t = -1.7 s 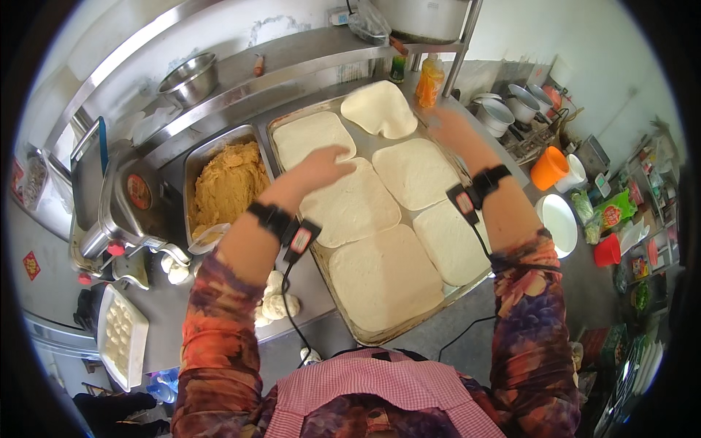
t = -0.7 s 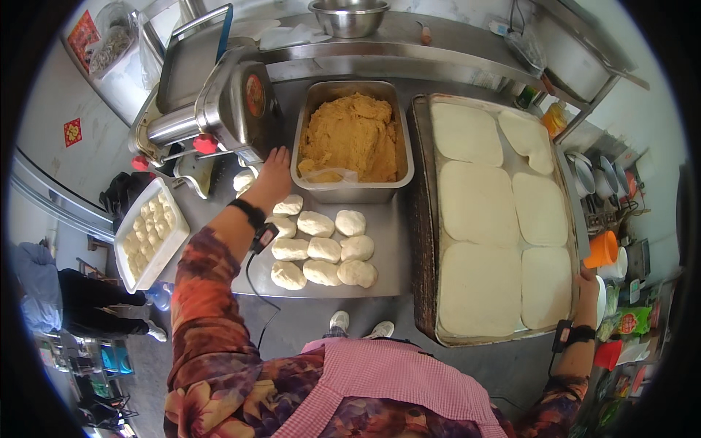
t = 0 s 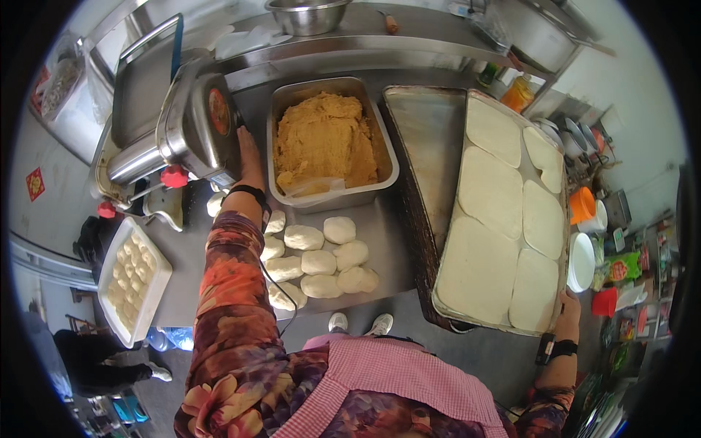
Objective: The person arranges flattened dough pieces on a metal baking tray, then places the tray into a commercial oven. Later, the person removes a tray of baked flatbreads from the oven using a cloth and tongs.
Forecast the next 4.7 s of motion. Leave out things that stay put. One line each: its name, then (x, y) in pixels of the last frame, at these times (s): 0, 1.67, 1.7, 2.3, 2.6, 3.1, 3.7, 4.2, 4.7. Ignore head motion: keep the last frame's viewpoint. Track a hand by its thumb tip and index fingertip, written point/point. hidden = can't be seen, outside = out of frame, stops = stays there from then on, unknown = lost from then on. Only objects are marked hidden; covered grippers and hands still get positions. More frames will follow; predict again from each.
metal baking tray with dough sheets: (509, 214) (472, 208) stops
flattened dough sheet: (544, 158) (514, 238) (513, 238) (559, 196) (531, 234) (532, 239) (516, 235) stops
left hand: (251, 155)/(251, 135) (528, 226)/(517, 220) (528, 225)/(519, 218) (557, 207)/(554, 202) (517, 271)/(519, 264) (522, 279)/(521, 268) (516, 207)/(512, 204) (505, 200)/(504, 197) (499, 203)/(505, 198)
right hand: (564, 293)/(560, 284) (546, 214)/(542, 207) (546, 215)/(542, 208) (594, 220)/(591, 209) (559, 268)/(554, 264) (564, 266)/(555, 250) (544, 203)/(543, 201) (524, 239)/(521, 213) (532, 231)/(536, 205)

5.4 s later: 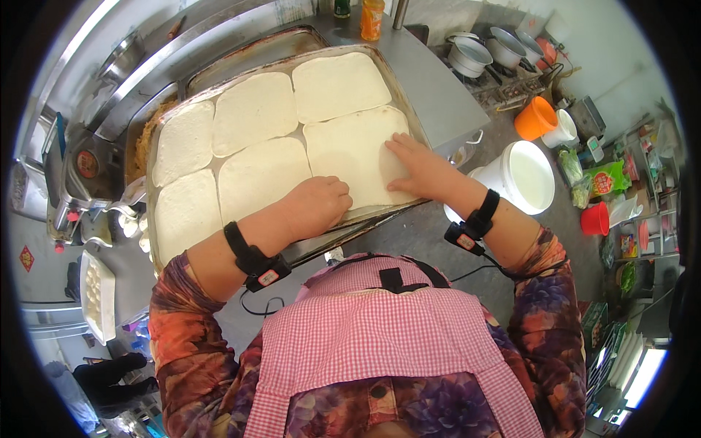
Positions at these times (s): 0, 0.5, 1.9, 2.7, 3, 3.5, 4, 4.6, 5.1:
metal baking tray with dough sheets: (279, 148) (279, 148) (255, 157) (254, 156) (260, 158) (250, 157) stops
left hand: (342, 213)/(339, 210) (328, 238)/(334, 221) (333, 241)/(339, 223) (334, 234)/(339, 219) (333, 231)/(339, 218) (300, 214)/(294, 185) (248, 216)/(223, 173) (175, 186)/(174, 189) (174, 200)/(172, 185)
right hand: (392, 185)/(391, 145) (373, 220)/(364, 197) (292, 102)/(303, 73) (317, 163)/(313, 142) (348, 182)/(330, 135) (337, 207)/(330, 170) (327, 226)/(329, 223) (331, 224)/(337, 220) (333, 223)/(339, 218)

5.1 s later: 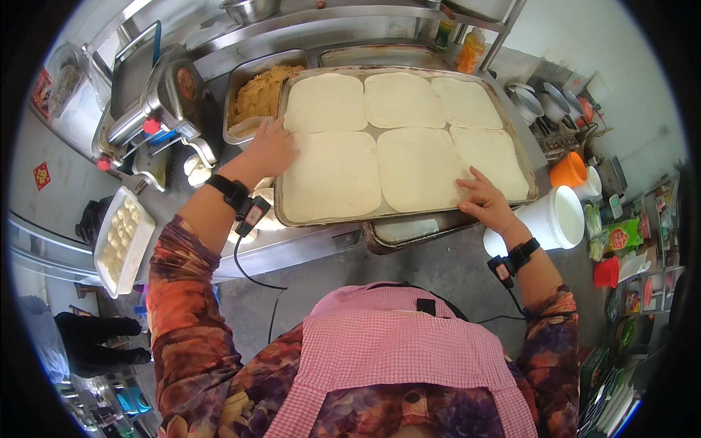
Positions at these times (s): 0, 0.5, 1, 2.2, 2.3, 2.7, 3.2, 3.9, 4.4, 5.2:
metal baking tray with dough sheets: (407, 137) (403, 137) (403, 142) (391, 136) (390, 138) (401, 136) (408, 139) (417, 144) stops
left hand: (292, 155)/(290, 140) (287, 174)/(278, 155) (291, 192)/(284, 172) (303, 198)/(287, 178) (305, 197)/(288, 178) (301, 194)/(289, 172) (302, 189)/(288, 170) (294, 188)/(286, 168) (289, 188)/(283, 167) (290, 187)/(280, 168)
right hand: (462, 210)/(465, 207) (381, 171)/(383, 142) (371, 125)/(375, 105) (330, 77)/(328, 84) (363, 88)/(365, 88) (396, 166)/(395, 140) (384, 165)/(383, 139) (463, 208)/(466, 188) (456, 209)/(461, 185) (455, 209)/(459, 185)

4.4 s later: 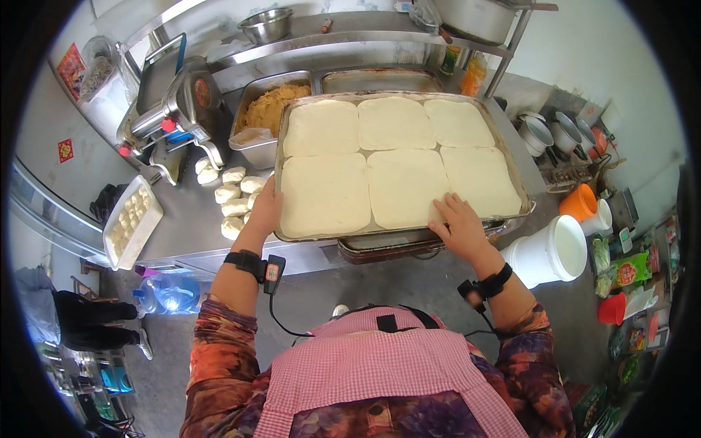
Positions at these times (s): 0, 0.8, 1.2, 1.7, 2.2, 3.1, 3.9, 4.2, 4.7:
metal baking tray with dough sheets: (400, 159) (400, 156) (400, 157) (404, 162) (405, 164) (405, 160) (390, 154) stops
left hand: (278, 193)/(276, 174) (279, 192)/(273, 175) (278, 193)/(275, 175) (274, 191)/(268, 176) (273, 186)/(271, 172) (278, 181)/(276, 170) (288, 182)/(285, 172) (291, 182)/(285, 173) (293, 182)/(291, 180)
right hand: (431, 225)/(439, 202) (430, 225)/(438, 202) (430, 225)/(438, 202) (428, 222)/(437, 202) (424, 222)/(434, 201) (433, 202)/(444, 185) (446, 202)/(450, 186) (451, 200)/(455, 184) (455, 197)/(457, 181)

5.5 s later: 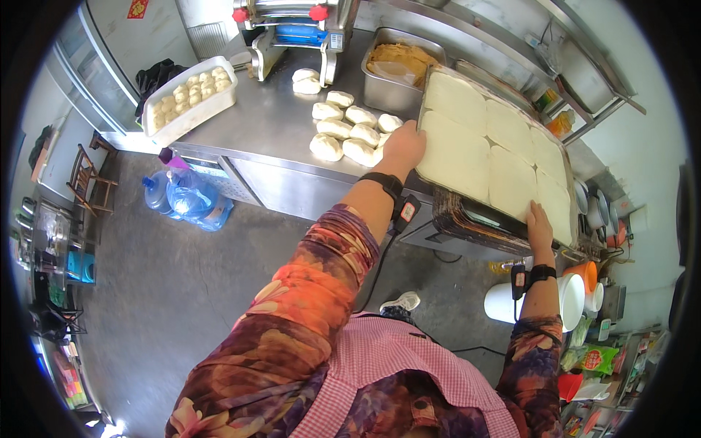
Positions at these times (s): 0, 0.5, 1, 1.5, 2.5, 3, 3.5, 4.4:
metal baking tray with dough sheets: (502, 151) (505, 154) (510, 162) (508, 162) (517, 167) (560, 213) (580, 273) (561, 248)
left hand: (422, 130)/(414, 131) (415, 129)/(407, 123) (408, 127)/(400, 121) (389, 124)/(381, 117) (416, 162)/(414, 156) (523, 169)/(518, 166) (574, 211)/(568, 214) (576, 194)/(578, 195)
right hand: (530, 213)/(533, 201) (526, 214)/(529, 203) (523, 210)/(526, 201) (518, 210)/(523, 201) (559, 235)/(556, 236) (572, 310)/(567, 309) (561, 367)/(555, 367) (567, 317)/(561, 316)

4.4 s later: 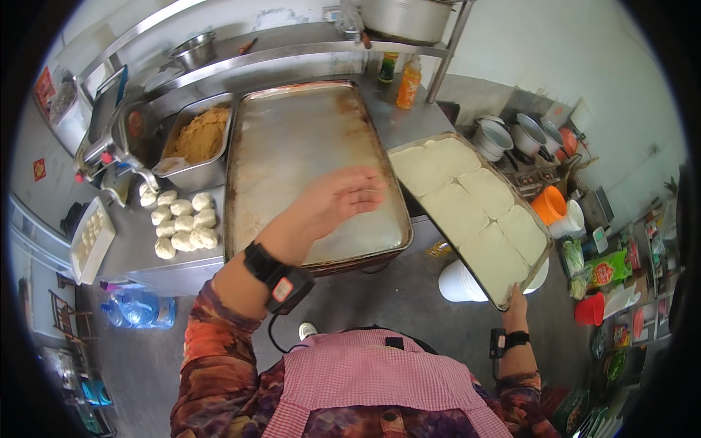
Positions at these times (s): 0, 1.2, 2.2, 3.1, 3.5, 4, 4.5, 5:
metal baking tray with dough sheets: (473, 210) (415, 168) hidden hidden hidden hidden (389, 142) (389, 142)
yellowish cloth: hidden hidden hidden (111, 196) (95, 191) (72, 183) (122, 196) (386, 141)
left hand: (359, 178)/(374, 173) (127, 318)/(132, 309) (95, 343)/(94, 338) (99, 190)/(110, 190) (120, 179)/(132, 185) (62, 200)/(70, 190) (75, 220)/(95, 207) (88, 210)/(109, 200)
right hand: (516, 283)/(510, 283) (453, 188)/(455, 182) (170, 164)/(172, 159) (221, 173)/(225, 166) (191, 205)/(193, 198) (121, 187)/(124, 180) (114, 196)/(121, 186) (355, 132)/(374, 132)

